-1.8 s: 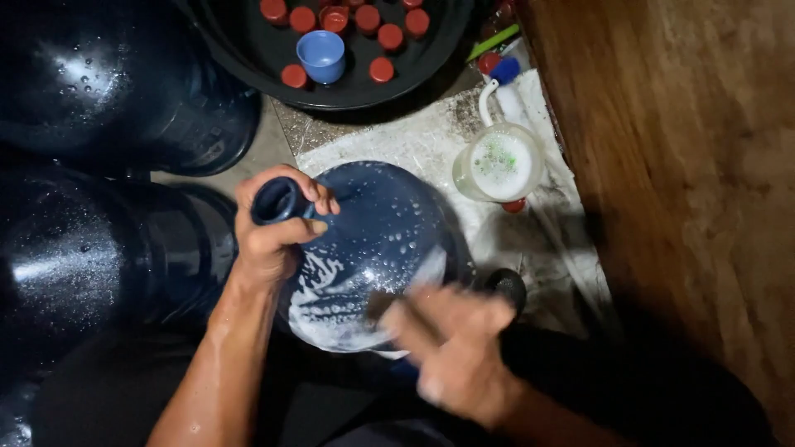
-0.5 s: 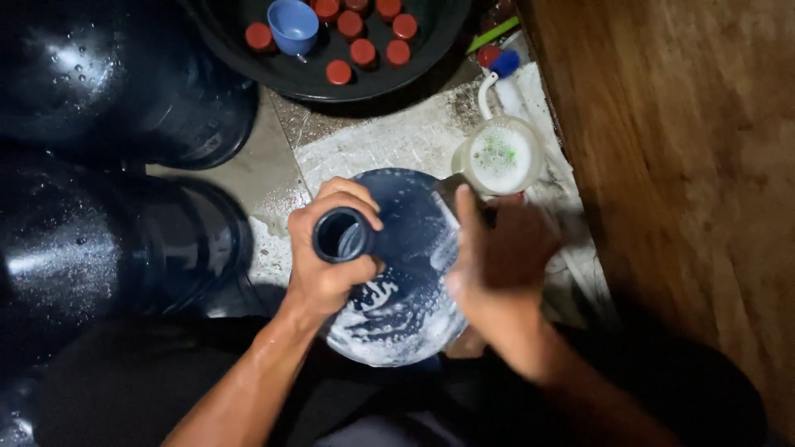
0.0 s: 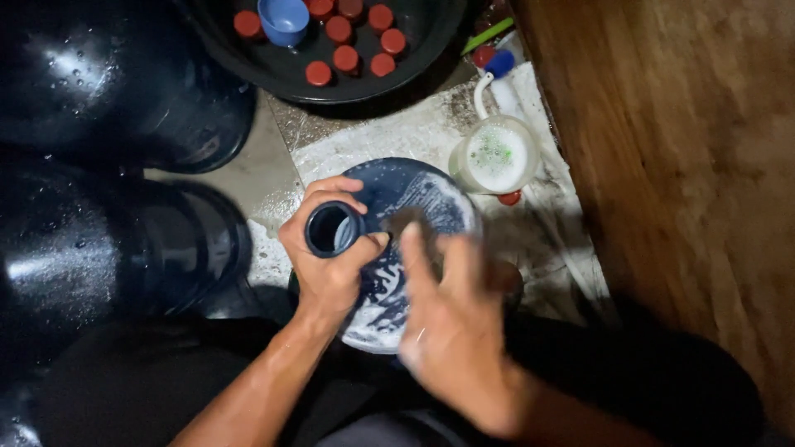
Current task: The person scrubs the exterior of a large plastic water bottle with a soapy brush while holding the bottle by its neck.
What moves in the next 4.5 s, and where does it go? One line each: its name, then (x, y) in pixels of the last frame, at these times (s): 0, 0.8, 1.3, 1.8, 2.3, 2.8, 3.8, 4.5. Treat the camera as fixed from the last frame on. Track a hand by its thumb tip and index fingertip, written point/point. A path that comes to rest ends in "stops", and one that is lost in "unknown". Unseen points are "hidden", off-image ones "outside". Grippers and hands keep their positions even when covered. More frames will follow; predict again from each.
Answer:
large soapy blue water bottle: (391, 252) (367, 244) (363, 245) (366, 251) (370, 258) (374, 265) (363, 238) (373, 242)
dark scrub brush: (415, 242) (412, 269) (442, 246) (387, 289) (467, 226) (408, 271) (409, 282) (379, 294)
left hand: (385, 236)/(364, 217) (307, 167)/(287, 172) (310, 184)/(294, 171) (324, 205)/(313, 189) (333, 215)/(323, 200) (366, 227)/(352, 213) (300, 173)/(276, 179) (332, 188)/(310, 186)
right hand: (424, 309)/(410, 228) (416, 287)/(410, 263) (443, 273)/(441, 242) (411, 331)/(378, 289) (480, 252)/(460, 210) (420, 318)/(394, 266) (430, 304)/(400, 282) (421, 327)/(365, 294)

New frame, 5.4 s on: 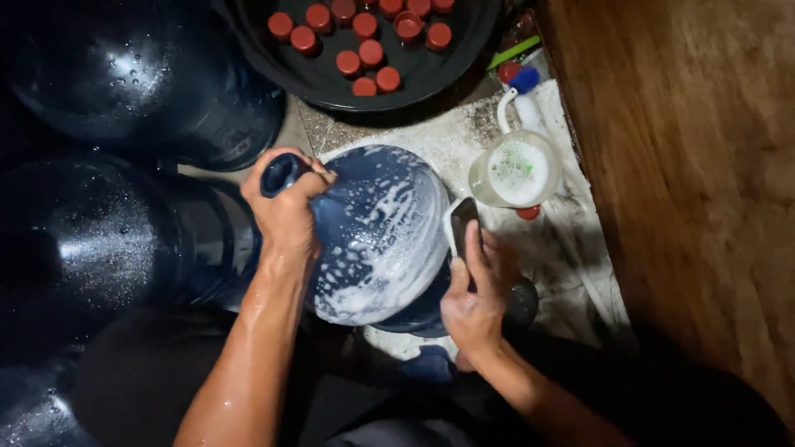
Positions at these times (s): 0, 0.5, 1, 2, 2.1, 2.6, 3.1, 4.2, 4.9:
large soapy blue water bottle: (379, 238) (389, 247) (396, 250) (398, 270) (397, 268) (402, 238) (383, 219) (378, 256) (409, 268)
dark scrub brush: (463, 232) (465, 206) (423, 265) (412, 205) (472, 175) (510, 172) (511, 141) (444, 180) (384, 209)
left hand: (330, 179)/(310, 165) (352, 200)/(331, 179) (385, 252)/(372, 218) (403, 290)/(396, 261) (404, 290)/(398, 260) (393, 221)/(361, 198) (361, 218)/(332, 180) (386, 229)/(355, 207) (415, 292)/(403, 258)
right hand: (459, 256)/(475, 227) (475, 233)/(475, 192) (443, 315)/(418, 268) (444, 255)/(395, 201) (487, 209)/(455, 162) (518, 179)/(511, 171) (517, 159)/(511, 121) (469, 218)/(438, 178) (413, 221)/(371, 207)

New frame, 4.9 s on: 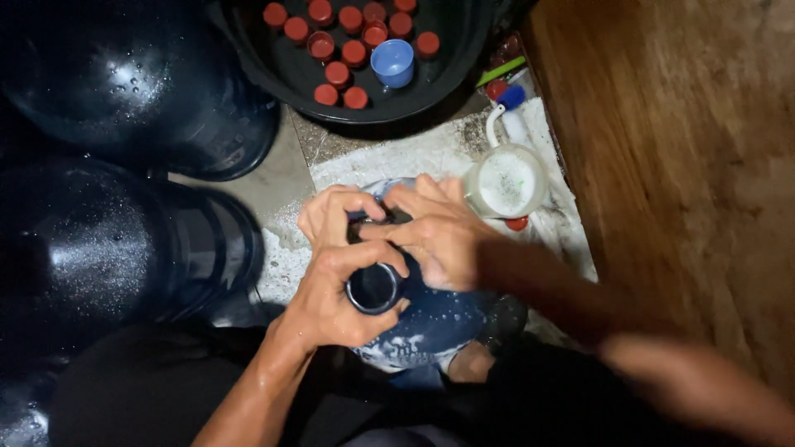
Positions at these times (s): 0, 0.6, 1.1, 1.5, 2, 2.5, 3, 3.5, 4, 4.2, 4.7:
large soapy blue water bottle: (407, 283) (379, 232) (370, 235) (382, 238) (375, 236) (381, 228) (390, 230) (375, 231) (368, 238) (373, 242) (372, 231)
dark scrub brush: (380, 226) (432, 253) (439, 220) (452, 219) (434, 252) (460, 224) (454, 220) (434, 245) (436, 212) (442, 202) (452, 229)
left hand: (413, 306)/(402, 273) (328, 203)/(292, 177) (315, 195)/(285, 191) (320, 225)/(303, 196) (295, 192)/(265, 179) (315, 214)/(281, 196) (330, 236)/(302, 208) (296, 191)/(266, 195) (301, 218)/(268, 204) (310, 220)/(277, 207) (298, 209)/(266, 197)
right hand: (408, 237)/(368, 224) (416, 244)/(424, 260) (437, 282)/(425, 259) (458, 251)/(460, 219) (439, 273)/(447, 232) (460, 241)/(471, 207) (455, 243)/(464, 206) (426, 272)/(442, 230) (434, 234)/(437, 197) (445, 219)/(443, 190) (446, 250)/(460, 216)

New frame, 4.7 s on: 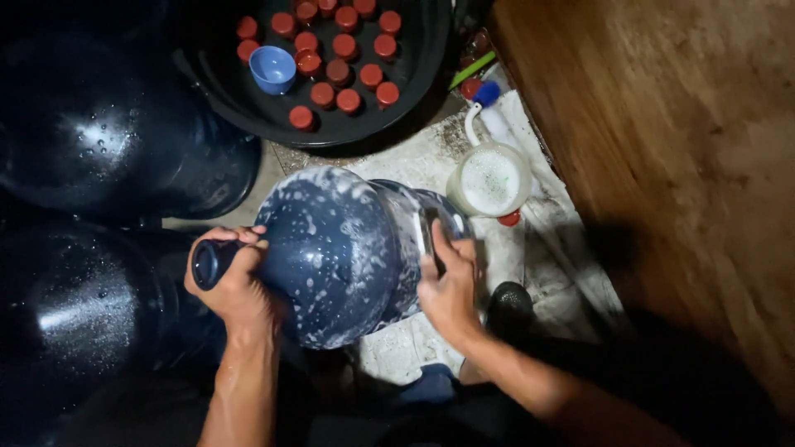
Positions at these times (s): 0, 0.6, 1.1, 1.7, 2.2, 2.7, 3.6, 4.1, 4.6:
large soapy blue water bottle: (345, 256) (345, 251) (346, 248) (352, 245) (342, 236) (353, 248) (363, 257) (364, 239) (368, 248)
dark scrub brush: (430, 241) (423, 256) (428, 263) (433, 225) (399, 242) (413, 237) (439, 241) (422, 255) (428, 205)
left hand: (267, 245)/(233, 237) (257, 247)/(230, 244) (257, 241)/(227, 245) (281, 261)/(242, 241) (263, 224)/(225, 227) (287, 238)/(244, 235) (302, 252)/(258, 240) (281, 211)/(238, 185) (311, 214)/(278, 210)
right hand: (427, 263)/(436, 227) (417, 278)/(433, 240) (420, 282)/(441, 251) (428, 250)/(435, 216) (401, 271)/(409, 231) (410, 260)/(419, 219) (436, 262)/(448, 230) (420, 284)/(430, 242) (424, 244)/(434, 207)

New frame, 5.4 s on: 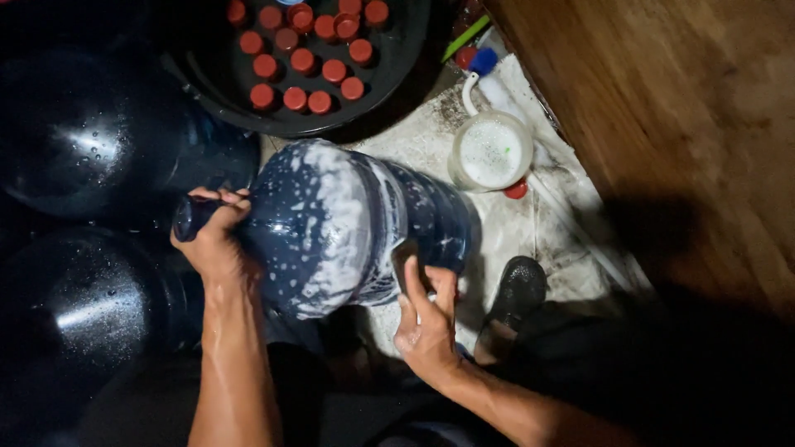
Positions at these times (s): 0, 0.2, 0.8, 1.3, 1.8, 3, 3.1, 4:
large soapy blue water bottle: (345, 228) (344, 233) (344, 231) (361, 251) (350, 229) (355, 245) stops
dark scrub brush: (407, 269) (422, 213) (417, 262) (422, 196) (425, 257) (417, 202) (415, 207) (396, 288)
left hand: (252, 206)/(218, 198) (260, 208)/(227, 197) (251, 213)/(222, 201) (295, 240)/(259, 223) (261, 205)/(230, 203) (292, 229)/(257, 209) (290, 227)/(257, 208) (258, 223)/(235, 213)
right hand: (407, 298)/(412, 260) (423, 239)/(429, 201) (412, 286)/(431, 243) (429, 207)/(420, 180) (416, 282)/(435, 245) (417, 214)/(416, 185) (414, 229)/(414, 190) (385, 319)/(407, 274)

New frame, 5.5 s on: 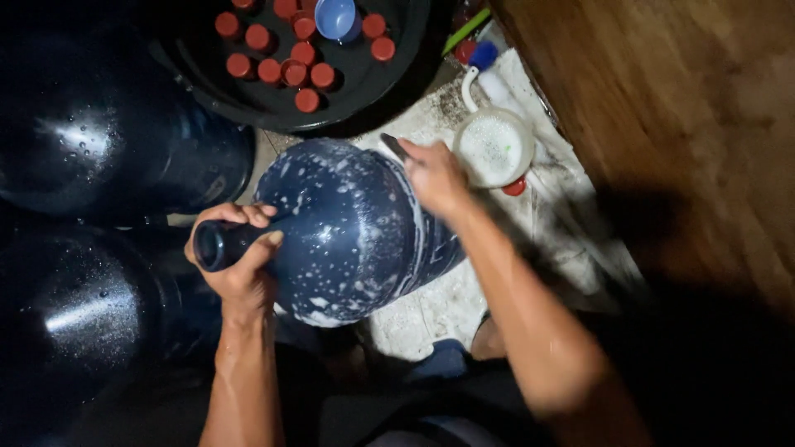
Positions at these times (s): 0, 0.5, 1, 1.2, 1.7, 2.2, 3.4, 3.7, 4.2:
large soapy blue water bottle: (350, 231) (335, 211) (338, 217) (330, 217) (334, 212) (339, 221) (341, 211) (339, 219) (335, 227)
dark scrub brush: (397, 151) (422, 237) (409, 234) (388, 277) (348, 306) (424, 185) (435, 246) (413, 273) (430, 239)
left hand: (286, 234)/(244, 223) (248, 214)/(211, 213) (224, 221)/(179, 242) (217, 214)/(172, 231) (221, 198)/(199, 220) (236, 216)/(207, 222) (286, 109)/(242, 102) (288, 111)/(257, 96) (279, 124)/(263, 99)
right hand: (407, 163)/(397, 141) (410, 259)/(436, 226) (397, 256)/(421, 223) (376, 286)/(405, 257) (328, 312)/(332, 297) (425, 237)/(431, 175) (440, 269)/(428, 222) (431, 295)/(407, 267) (438, 263)/(437, 224)

